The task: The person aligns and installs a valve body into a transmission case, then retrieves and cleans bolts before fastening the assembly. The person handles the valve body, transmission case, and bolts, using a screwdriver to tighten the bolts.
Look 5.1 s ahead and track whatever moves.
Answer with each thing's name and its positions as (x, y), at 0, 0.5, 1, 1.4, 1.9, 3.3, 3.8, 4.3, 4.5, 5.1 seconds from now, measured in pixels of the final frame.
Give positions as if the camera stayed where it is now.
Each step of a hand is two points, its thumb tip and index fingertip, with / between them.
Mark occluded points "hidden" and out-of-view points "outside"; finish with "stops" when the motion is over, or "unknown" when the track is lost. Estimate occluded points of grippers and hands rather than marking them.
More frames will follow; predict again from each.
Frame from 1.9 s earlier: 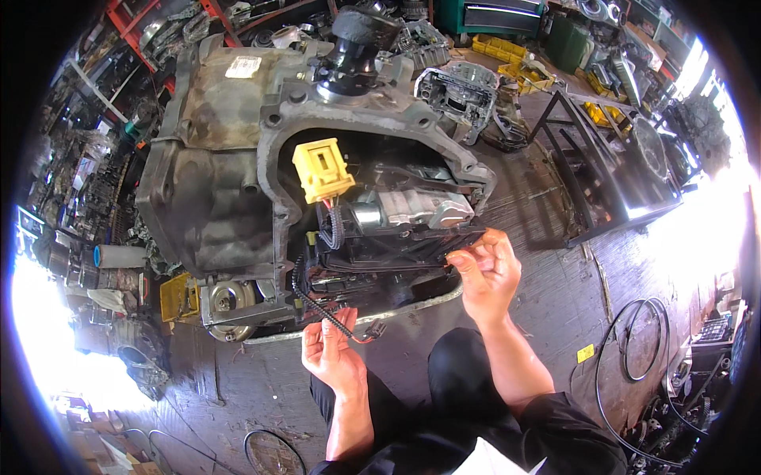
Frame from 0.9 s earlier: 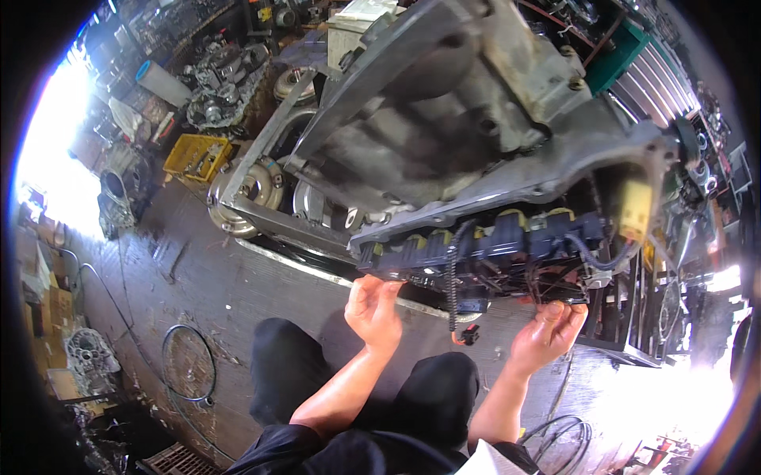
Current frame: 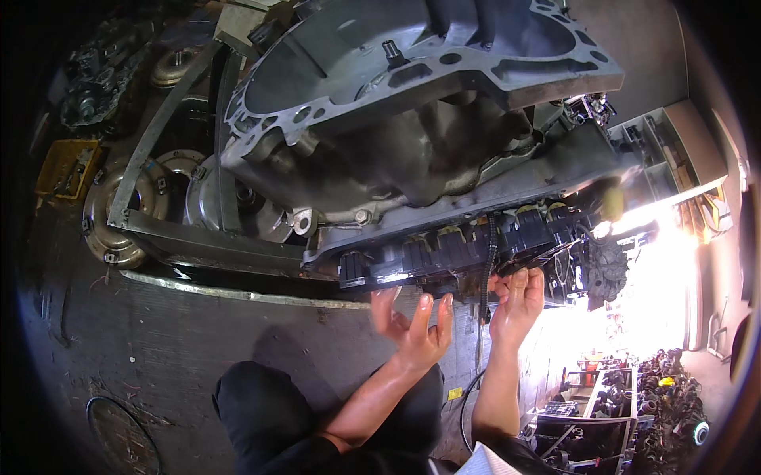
black valve body with wiring harness: (470, 255) (455, 257) (453, 250) (461, 248) (459, 249) (475, 239) (471, 227) (473, 232) (467, 241) (466, 234)
left hand: (443, 299)/(424, 293) (451, 300)/(446, 278) (451, 299)/(454, 274) (455, 298)/(454, 267) (452, 300)/(454, 267) (451, 305)/(464, 266) (460, 312)/(474, 278) (445, 316)/(465, 273) (448, 329)/(448, 278) (440, 325)/(419, 281)
right hand: (522, 268)/(519, 271) (519, 271)/(521, 278) (506, 255)/(500, 227) (537, 232)/(543, 215) (535, 223)/(536, 207) (518, 284)/(534, 267) (452, 291)/(509, 267) (429, 294)/(500, 267) (416, 287)/(494, 261) (411, 281)/(477, 255)

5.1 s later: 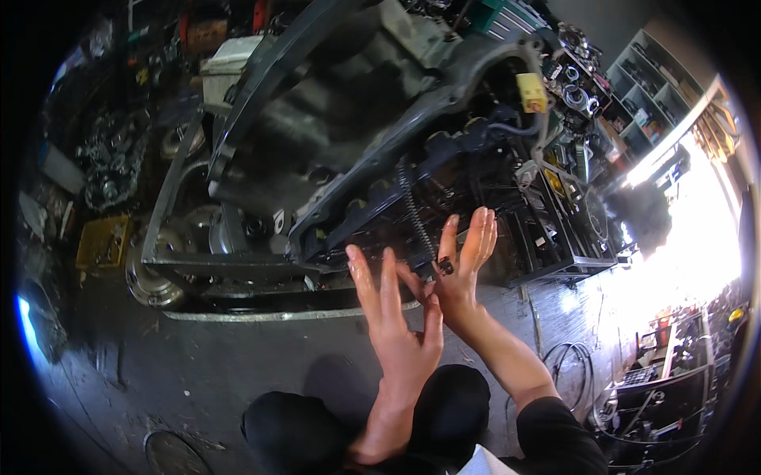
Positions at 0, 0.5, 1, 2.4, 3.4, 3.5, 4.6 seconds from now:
left hand: (432, 295)/(388, 251) (422, 297)/(381, 258) (422, 301)/(391, 266) (575, 262)/(566, 253) (685, 371)/(683, 373) (687, 377)/(686, 379) unknown
right hand: (401, 261)/(450, 215) (410, 279)/(436, 232) (444, 280)/(473, 243) unknown

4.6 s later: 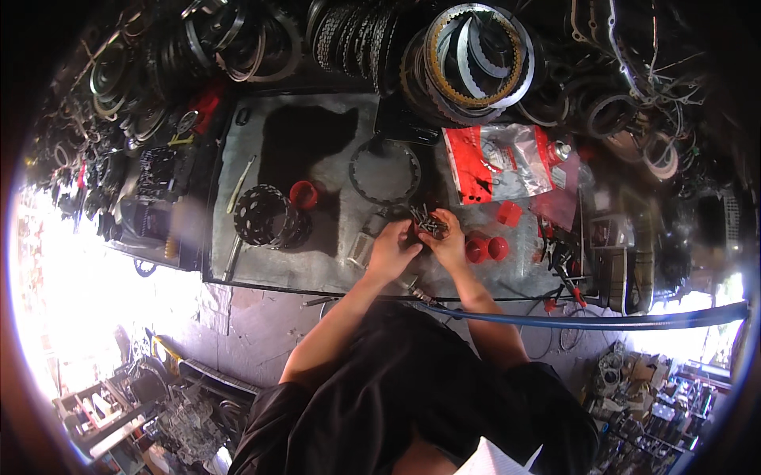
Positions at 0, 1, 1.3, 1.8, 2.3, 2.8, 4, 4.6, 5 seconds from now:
bunch of long steel bolts: (426, 221) (418, 211) (418, 215) (409, 215) (413, 221) (424, 220) (432, 215) (427, 212) (415, 211)
red plastic cup: (433, 234) (435, 230) (441, 235) (453, 236) (445, 260) hidden hidden (460, 256) (460, 256)
left hand: (418, 246)/(406, 221) (431, 198)/(431, 197) (430, 194)/(432, 198) (414, 196)/(416, 198) (417, 204)/(426, 203) (415, 190)/(442, 200) (434, 203)/(436, 191) (428, 193)/(428, 190) (416, 186)/(415, 187)
right hand: (421, 234)/(437, 209) (431, 240)/(443, 206) (440, 246)/(448, 212) (453, 254)/(465, 222) (446, 274)/(455, 244) (454, 213)/(441, 209) (452, 208)/(444, 196) (440, 213)/(430, 202) (422, 224)/(416, 216)

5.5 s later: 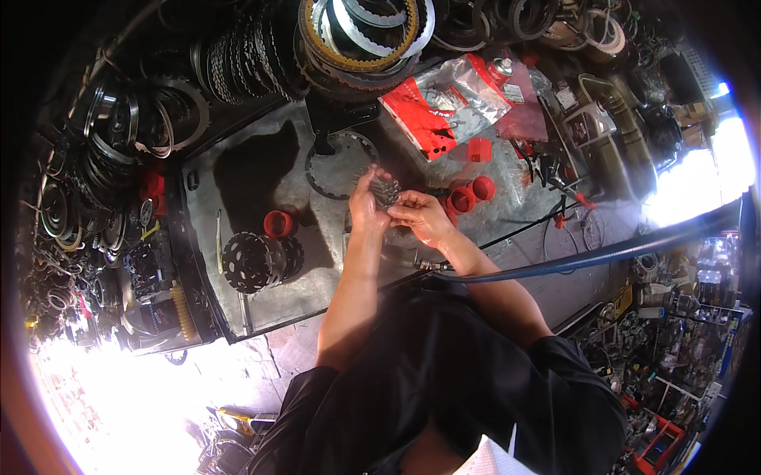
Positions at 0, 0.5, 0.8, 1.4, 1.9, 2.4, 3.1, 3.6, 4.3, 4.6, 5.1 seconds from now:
bunch of long steel bolts: (384, 190) (392, 191) (396, 195) (393, 201) (383, 203) (383, 199) (381, 194) (477, 351) (624, 213) (625, 178) (578, 137)
left hand: (370, 169)/(373, 168) (379, 172)/(376, 162) (384, 176)/(381, 165) (378, 177)/(377, 172) (359, 181)/(376, 171) (360, 179)/(372, 170) (353, 179)/(357, 180) (460, 360)/(458, 359) (634, 200)/(631, 194) (628, 157)/(627, 159) (583, 133)/(576, 131)
right hand: (395, 207)/(393, 201) (409, 193)/(403, 187) (409, 200)/(399, 189) (397, 206)/(391, 197) (403, 206)/(397, 198) (404, 208)/(397, 194) (414, 199)/(403, 190) (568, 228)/(567, 235) (630, 200)/(624, 201) (624, 166)/(622, 163) (594, 109)/(593, 107)

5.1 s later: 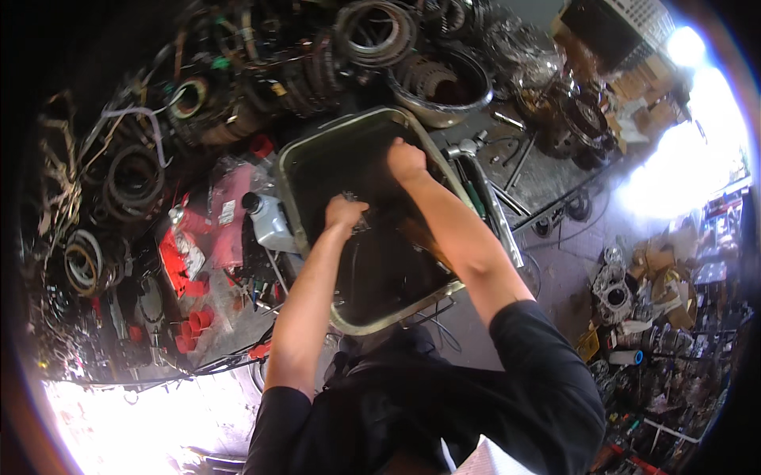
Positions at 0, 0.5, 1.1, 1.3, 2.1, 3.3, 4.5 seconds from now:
bunch of long steel bolts: (356, 215) (345, 214) (362, 222) (363, 219) (362, 209) (354, 205) (240, 416)
orange air blow gun: (259, 351) (259, 351) (259, 351) (259, 351) (259, 351) (259, 351) (275, 394)
left hand: (361, 206)/(355, 206) (356, 203)/(356, 206) (364, 202)/(364, 206) (367, 199)/(364, 200) (372, 209)/(363, 205) (364, 189)/(363, 196) (220, 415)/(223, 415)
right hand: (391, 156)/(396, 152) (369, 162)/(373, 161) (358, 165)/(367, 163) (359, 178)/(370, 181) (351, 179)/(360, 181) (379, 200)/(362, 172) (273, 408)/(270, 398)

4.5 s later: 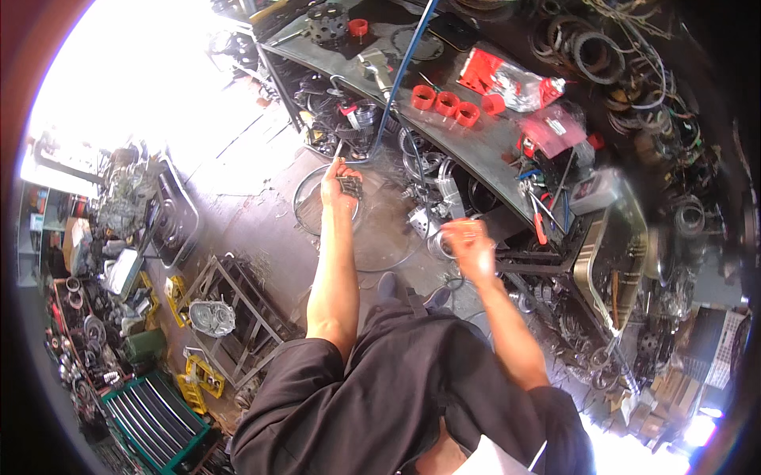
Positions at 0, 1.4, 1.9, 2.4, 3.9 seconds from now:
bunch of long steel bolts: (350, 185) (352, 221) (358, 228) (359, 224) (349, 217)
orange air blow gun: (459, 227) (400, 253) (401, 262) (406, 251) (412, 253)
left hand: (334, 157)/(339, 161) (350, 191)/(350, 198) (365, 203)/(361, 206) (373, 223)/(366, 218) (360, 231)/(360, 225)
right hand: (451, 232)/(458, 223) (395, 269)/(403, 259) (398, 266)/(405, 258) (401, 263)/(409, 253) (407, 263)/(409, 251)

